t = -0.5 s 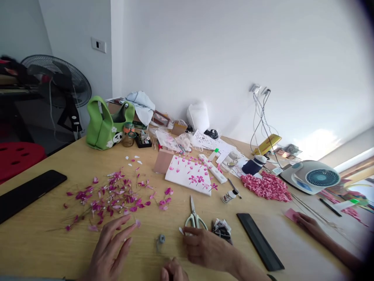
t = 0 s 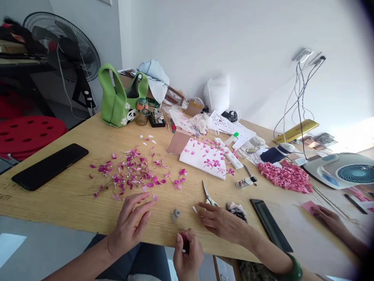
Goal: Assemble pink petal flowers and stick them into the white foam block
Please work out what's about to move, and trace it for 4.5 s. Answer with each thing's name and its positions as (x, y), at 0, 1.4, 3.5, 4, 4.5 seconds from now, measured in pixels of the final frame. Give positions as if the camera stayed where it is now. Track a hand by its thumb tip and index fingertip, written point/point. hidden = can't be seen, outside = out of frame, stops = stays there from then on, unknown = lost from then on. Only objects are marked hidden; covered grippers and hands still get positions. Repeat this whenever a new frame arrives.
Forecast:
small grey thread spool: (176, 213) (172, 214) (172, 222) (177, 235) (175, 226)
left hand: (145, 211)/(154, 203) (170, 208)/(172, 204) (177, 225)/(173, 214) (178, 238)/(176, 228) (175, 226)/(176, 219)
right hand: (179, 237)/(178, 239) (178, 220)/(173, 210) unknown

